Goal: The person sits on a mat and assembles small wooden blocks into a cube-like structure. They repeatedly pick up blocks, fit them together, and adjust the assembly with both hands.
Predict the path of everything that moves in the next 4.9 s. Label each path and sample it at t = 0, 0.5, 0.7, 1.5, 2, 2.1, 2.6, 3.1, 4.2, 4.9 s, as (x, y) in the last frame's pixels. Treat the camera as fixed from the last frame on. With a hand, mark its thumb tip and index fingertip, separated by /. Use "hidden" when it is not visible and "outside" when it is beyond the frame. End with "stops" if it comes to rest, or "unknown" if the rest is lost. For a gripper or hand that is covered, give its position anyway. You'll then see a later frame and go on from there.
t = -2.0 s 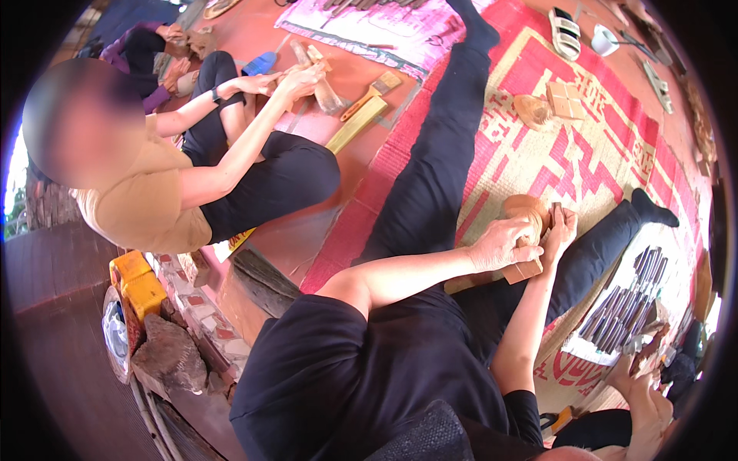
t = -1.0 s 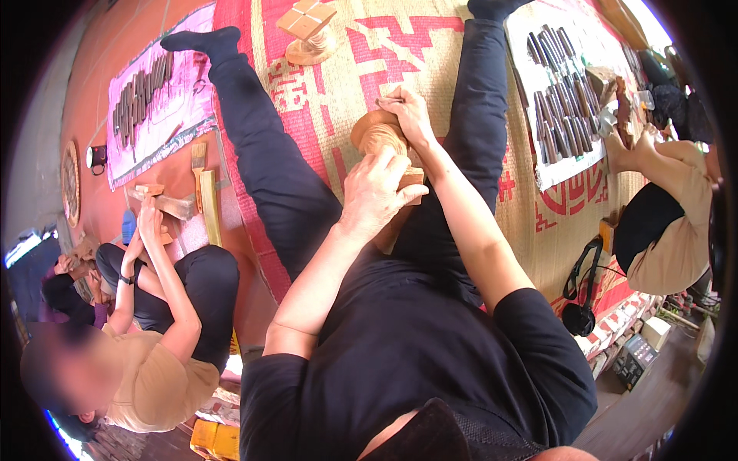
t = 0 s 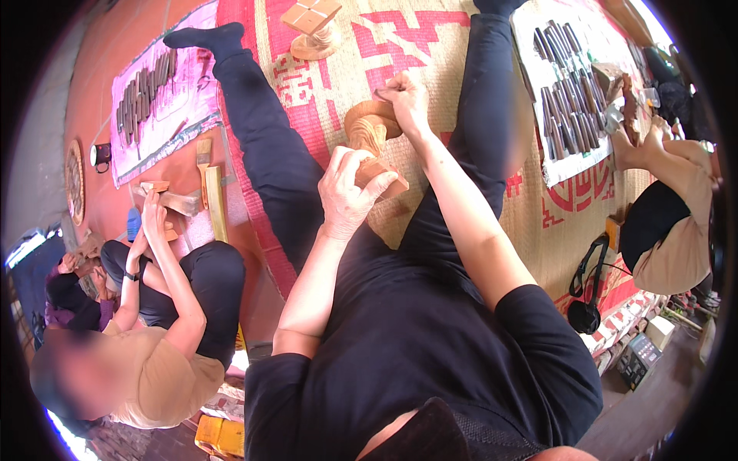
carved wooden piece with round base and square top: (372, 144) (371, 144) (363, 144) (348, 134) (343, 135) (344, 135) (344, 129) (347, 131) (355, 135) (366, 141)
small piece of sandpaper: (385, 90) (395, 86) (378, 104) (393, 86) (383, 92) (379, 99) (385, 93) (394, 87) (375, 98) (386, 94)
left hand: (394, 174)/(368, 159) (389, 175)/(363, 161) (379, 170)/(355, 161) (327, 134)/(318, 141) (316, 133)/(311, 140) (319, 132)/(312, 140) (319, 123)/(311, 132) (319, 128)/(312, 135) (353, 141)/(333, 141) (383, 162)/(356, 153)

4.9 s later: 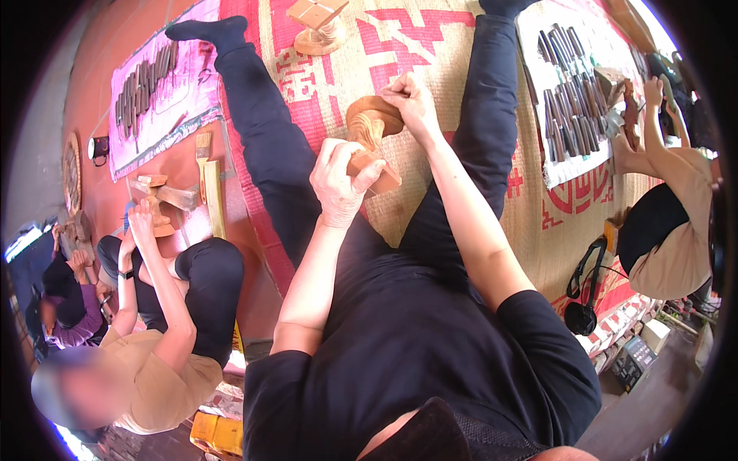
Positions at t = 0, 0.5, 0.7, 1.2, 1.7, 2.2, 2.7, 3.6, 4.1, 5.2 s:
carved wooden piece with round base and square top: (370, 138) (372, 138) (374, 138) (382, 145) (387, 146) (386, 144) (386, 145) (392, 140) stops
left hand: (387, 160)/(359, 150) (389, 155)/(361, 145) (393, 156)/(363, 145) (407, 178)/(379, 163) (418, 181)/(395, 169) (418, 172)/(397, 163) (419, 174)/(399, 164) (428, 169)/(407, 156) (426, 169)/(409, 155) (422, 165)/(401, 156)
right hand: (384, 93)/(393, 91) (371, 101)/(382, 98) (378, 87)/(390, 88) (385, 88)/(394, 90) (383, 100)/(390, 99) (373, 108)/(380, 104) (378, 106)/(386, 102) (383, 98)/(389, 95) (392, 94)/(393, 91) (376, 107)/(382, 101)

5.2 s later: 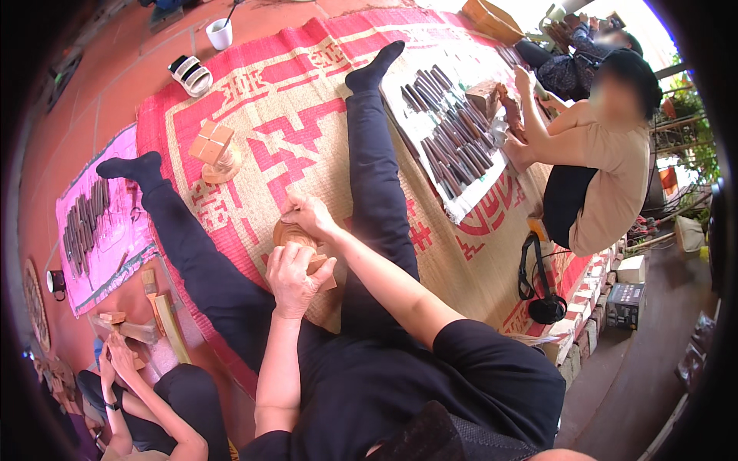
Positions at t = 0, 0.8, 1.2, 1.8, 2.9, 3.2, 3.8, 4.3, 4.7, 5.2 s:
carved wooden piece with round base and square top: (301, 245) (300, 244) (300, 243) (300, 239) (299, 238) (296, 237) (290, 239) (287, 239) (286, 236) (282, 234)
small piece of sandpaper: hidden hidden hidden hidden (304, 211) (301, 194) (300, 193) (299, 189) (300, 194) (296, 195)
left hand: (331, 258)/(311, 256) (331, 256)/(310, 255) (331, 256)/(310, 254) (332, 253)/(312, 251) (323, 251)/(303, 249) (318, 251)/(297, 251) (297, 244)/(281, 248) (292, 240)/(278, 245) (290, 238)/(275, 243) (277, 229)/(267, 237)
right hand: (284, 217)/(287, 210) (285, 214)/(289, 210) (287, 211)/(291, 207) (290, 203)/(296, 202) (300, 211)/(303, 211) (296, 194)/(302, 197) stops

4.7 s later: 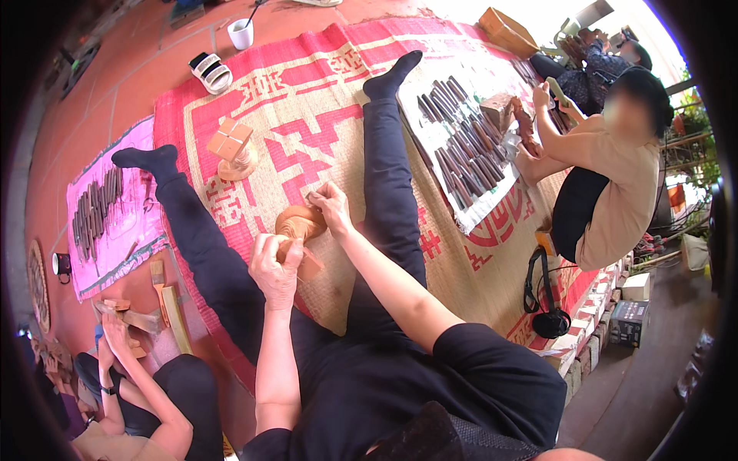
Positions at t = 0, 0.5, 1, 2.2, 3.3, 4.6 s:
carved wooden piece with round base and square top: (297, 235) (293, 233) (295, 241) (295, 236) (294, 237) (282, 232)
small piece of sandpaper: (312, 196) (308, 196) (315, 215) (321, 198) (324, 199) (314, 211)
left hand: (301, 237)/(286, 242) (289, 228)/(279, 235) (293, 238)/(281, 243) (294, 231)/(282, 237) (285, 229)/(274, 235) (260, 224)/(257, 236)
right hand: (310, 196)/(314, 200) (306, 196)/(310, 199) (309, 215)/(313, 216) (316, 196)/(319, 199) (323, 199)/(326, 198) (314, 206)/(317, 208)

